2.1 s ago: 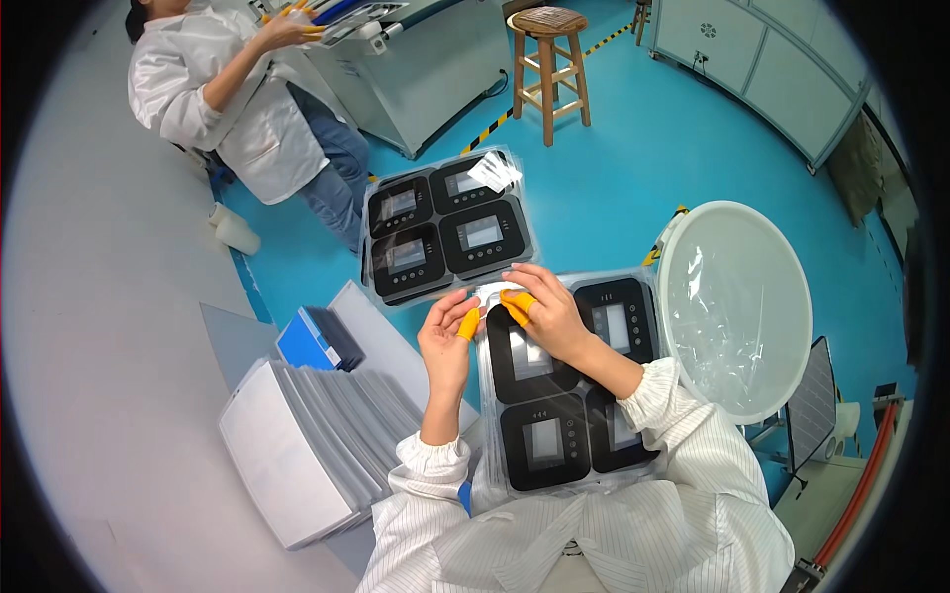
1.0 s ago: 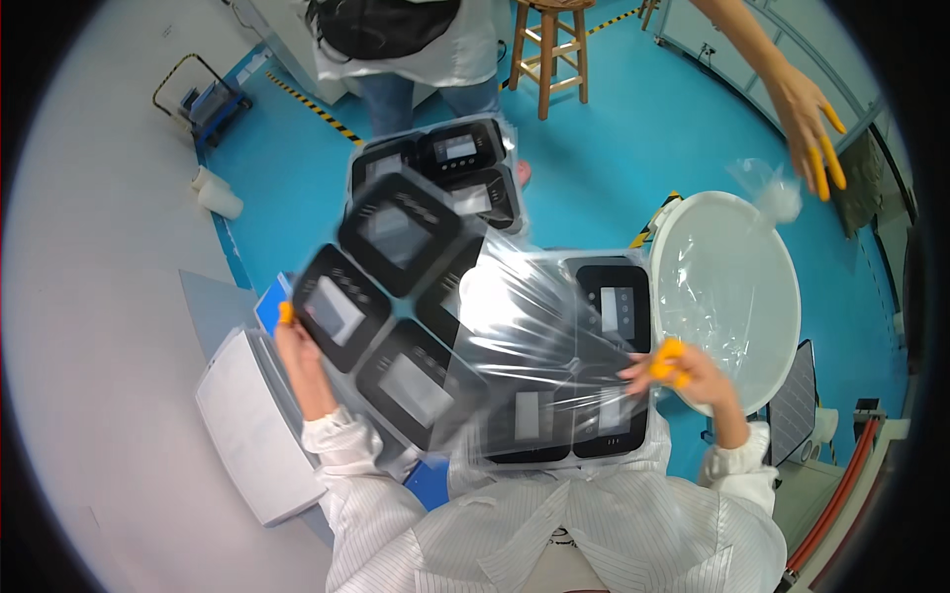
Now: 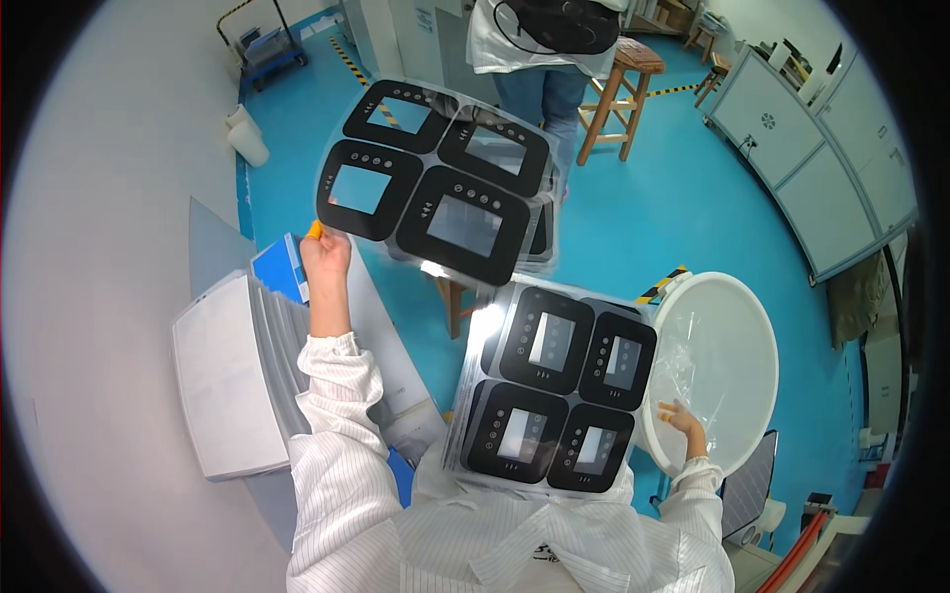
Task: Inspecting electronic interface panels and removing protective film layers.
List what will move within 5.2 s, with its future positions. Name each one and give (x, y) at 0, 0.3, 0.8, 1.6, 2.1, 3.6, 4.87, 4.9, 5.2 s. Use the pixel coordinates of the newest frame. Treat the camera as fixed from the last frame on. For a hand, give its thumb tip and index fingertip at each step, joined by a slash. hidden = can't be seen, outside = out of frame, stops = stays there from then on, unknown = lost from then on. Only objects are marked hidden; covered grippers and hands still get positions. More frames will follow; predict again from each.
clear sheet of four black panels: (429, 160) (460, 142) (465, 183) (479, 186) stops
clear sheet of four black panels: (574, 397) (574, 397) (574, 397) (574, 397) (574, 397) (563, 405) (491, 204) (491, 205) (512, 203)
transparent protective film: hidden hidden hidden (571, 404) (571, 404) (560, 402) (713, 418) (715, 416) (743, 418)
left hand: (314, 220)/(320, 203) (352, 209)/(356, 194) (357, 221)/(366, 210) (447, 284)/(462, 259) (501, 320)/(505, 292) (474, 267)/(496, 280) (329, 204)/(346, 190) (329, 203)/(346, 189) (344, 196)/(361, 178)
right hand: (659, 418)/(661, 400) (715, 393)/(711, 386) (720, 380)/(716, 372) (657, 330)/(654, 312) (525, 311)/(524, 277) (532, 357)/(523, 351) (732, 407)/(727, 396) (736, 403)/(734, 392) (777, 422)/(774, 417)

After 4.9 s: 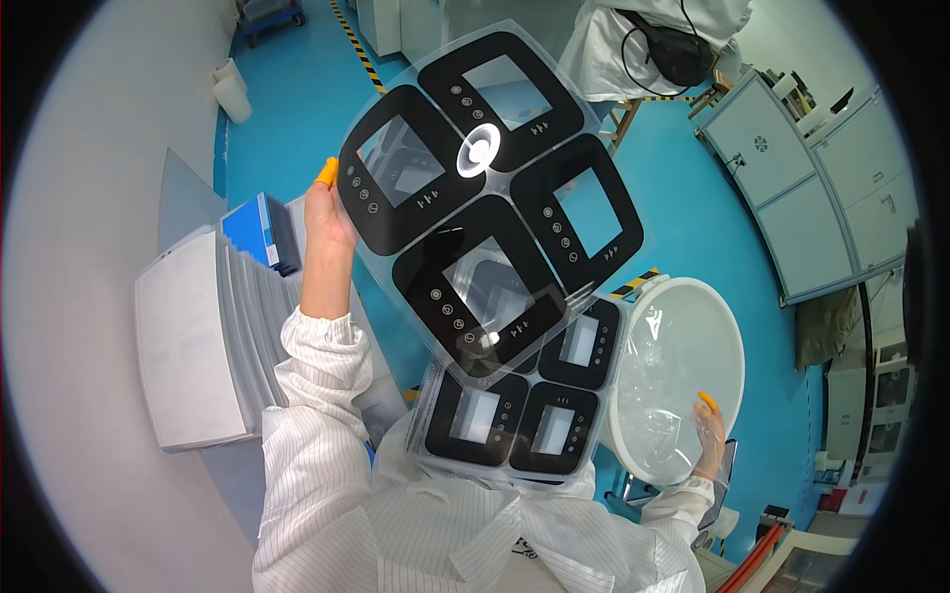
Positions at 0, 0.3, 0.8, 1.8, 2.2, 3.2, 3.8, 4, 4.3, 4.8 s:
clear sheet of four black panels: (499, 182) (520, 183) (530, 164) (506, 126) (489, 119) (474, 163) stops
transparent protective film: (678, 420) (705, 426) (654, 375) (646, 375) hidden hidden hidden hidden hidden hidden
left hand: (329, 159)/(349, 146) (348, 153)/(369, 137) (339, 157)/(360, 137) (355, 167)/(366, 151) (368, 172)/(376, 155) (373, 213)/(345, 189) (459, 273)/(474, 250) (456, 272)/(472, 246) (486, 263)/(491, 235) (486, 271)/(478, 235)
right hand: (701, 411)/(700, 399) (737, 435)/(736, 430) (654, 397)/(660, 384) (663, 376)/(658, 368) (656, 377)/(651, 369) (659, 366)/(656, 353) (575, 329)/(570, 309) (558, 320)/(552, 300) (534, 289)/(547, 248) (513, 305)/(512, 268)

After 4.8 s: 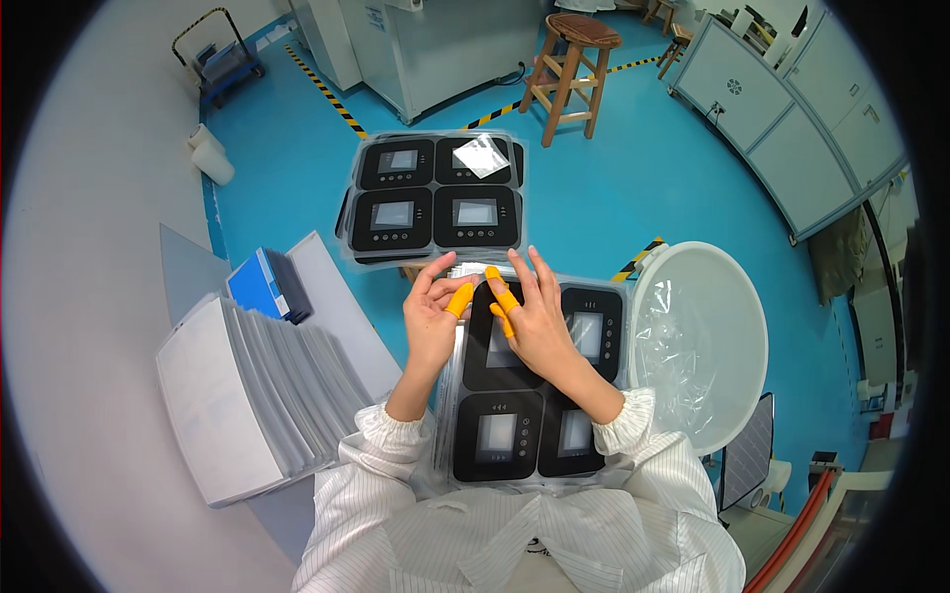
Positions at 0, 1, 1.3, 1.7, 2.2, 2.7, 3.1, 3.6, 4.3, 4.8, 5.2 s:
clear sheet of four black panels: (546, 388) (555, 390) (440, 273) (423, 231) (435, 159) (447, 159) (453, 138) (445, 123) (438, 176) stops
transparent protective film: (546, 388) (551, 381) (546, 355) (709, 344) (679, 353) hidden hidden hidden hidden hidden hidden
left hand: (468, 289)/(453, 256) (481, 264)/(504, 275) (286, 231)/(308, 222) (276, 212)/(290, 203) (285, 200)/(296, 182) (297, 196)/(312, 180) (318, 196)/(328, 174) (349, 194)/(357, 175) (347, 220)/(336, 211) (364, 237)/(345, 212) (445, 303)/(458, 279)
right hand: (503, 314)/(492, 280) (525, 335)/(522, 329) (672, 384)/(670, 381) (783, 357)/(776, 352) (691, 375)/(710, 355) (703, 364)/(702, 362) (715, 341)/(716, 334) (706, 332)/(705, 325) (696, 333)/(694, 326) (688, 326)/(687, 316) (623, 318)/(621, 304)

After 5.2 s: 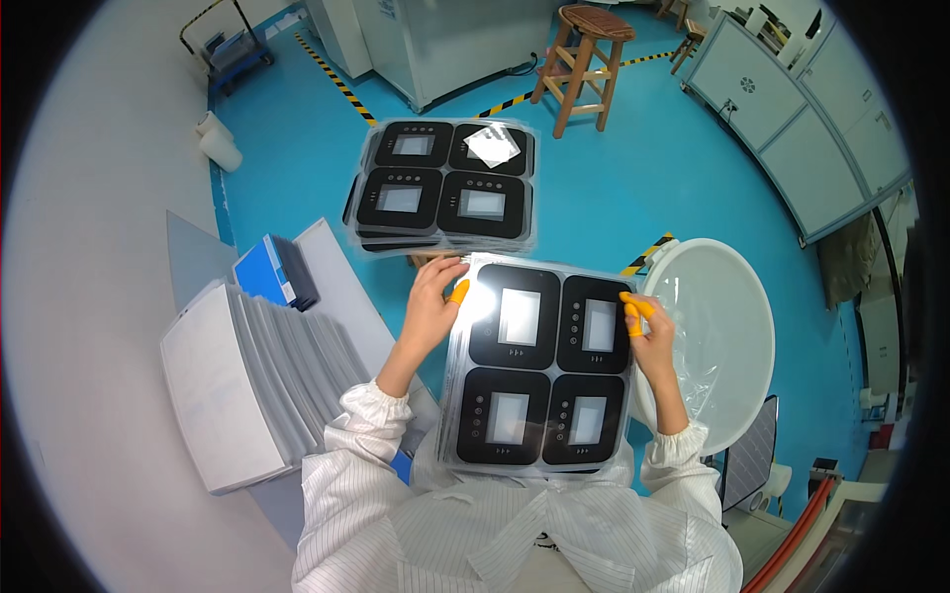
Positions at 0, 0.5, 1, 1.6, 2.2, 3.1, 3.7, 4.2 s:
clear sheet of four black panels: (554, 372) (554, 372) (553, 377) (555, 380) (558, 384) (430, 178) (439, 151) (453, 108)
transparent protective film: (554, 372) (554, 372) (553, 377) (555, 380) (550, 368) (730, 373) (671, 358) hidden
left hand: (451, 293)/(464, 268) (463, 306)/(469, 273) (469, 309)/(478, 274) (472, 310)/(472, 275) (456, 253)/(474, 256) (286, 181)/(295, 171) (309, 183)/(314, 169) (345, 184)/(348, 171)
right hand: (630, 313)/(628, 298) (526, 292)/(527, 255) (520, 299)/(509, 269) (521, 293)/(523, 279) (546, 343)/(546, 341) (759, 369)/(773, 367) (674, 385)/(678, 375) (687, 373)/(689, 362)

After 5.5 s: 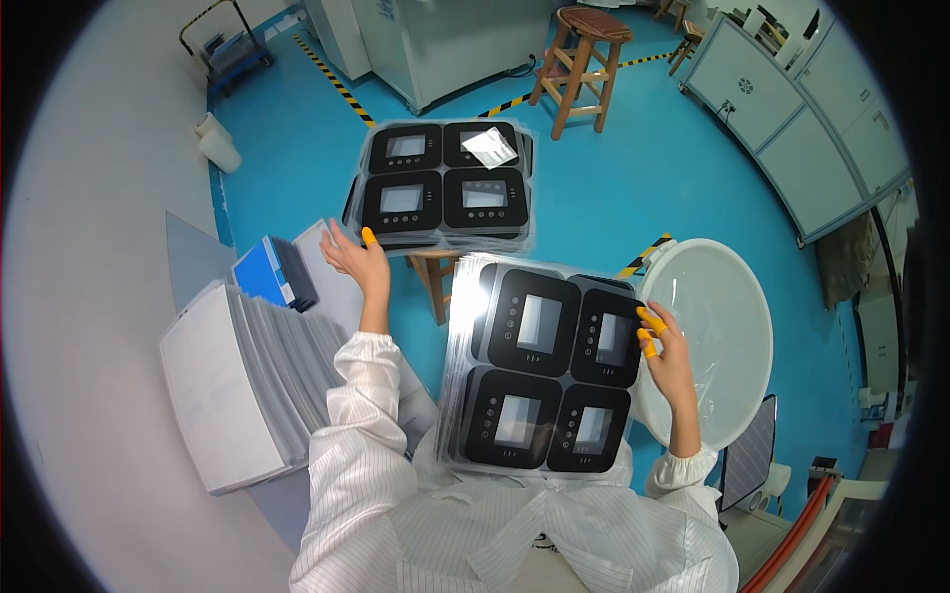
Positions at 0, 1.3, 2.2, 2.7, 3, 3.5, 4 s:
clear sheet of four black panels: (566, 380) (566, 380) (566, 380) (556, 381) (564, 384) (484, 307) (445, 215)
transparent protective film: hidden (566, 381) (566, 381) (553, 375) (560, 372) (528, 297) (709, 359)
right hand: (648, 337)/(645, 317) (518, 288)/(508, 259) (514, 270)/(512, 256) (520, 338)/(526, 329) (546, 332)/(556, 312) (595, 361)/(583, 361) (773, 355)/(773, 347)

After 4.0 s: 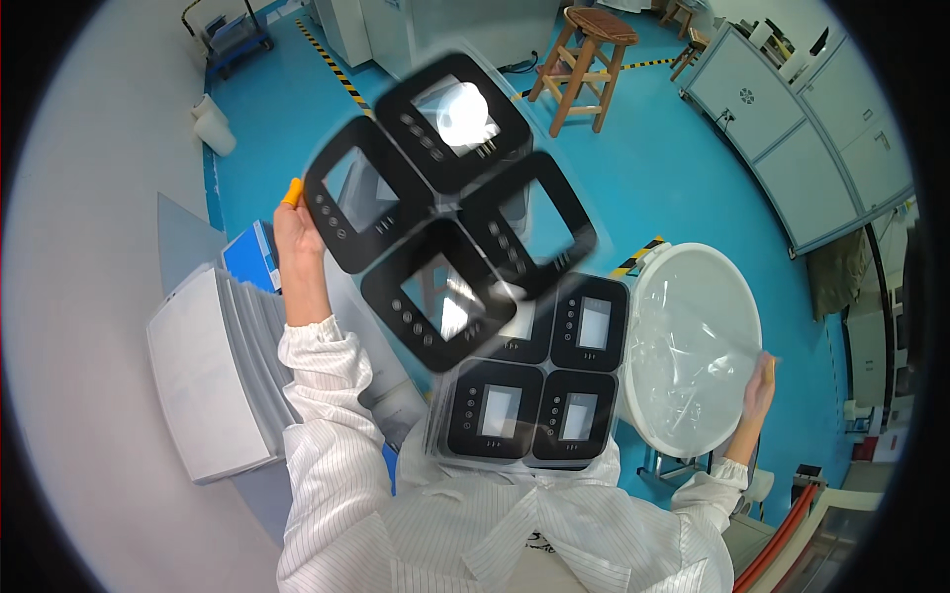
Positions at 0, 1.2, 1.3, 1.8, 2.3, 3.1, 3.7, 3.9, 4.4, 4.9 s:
clear sheet of four black panels: (447, 203) (450, 139) (448, 142) (446, 156) stops
transparent protective film: (701, 363) (663, 358) (663, 358) hidden hidden hidden hidden hidden hidden hidden
left hand: (292, 182)/(308, 172) (343, 185)/(351, 172) (343, 187)/(351, 173) (362, 212)/(318, 201) (448, 266)/(449, 240) (474, 303)/(468, 269) (465, 303)/(465, 271) stops
right hand: (765, 363)/(765, 355) (703, 371)/(703, 363) (702, 369)/(702, 361) (701, 347)/(699, 336) (599, 305)/(594, 284) (519, 270)/(515, 245) (528, 266)/(525, 249) (529, 264)/(528, 250) (521, 276)/(523, 252) (503, 300)/(500, 278)

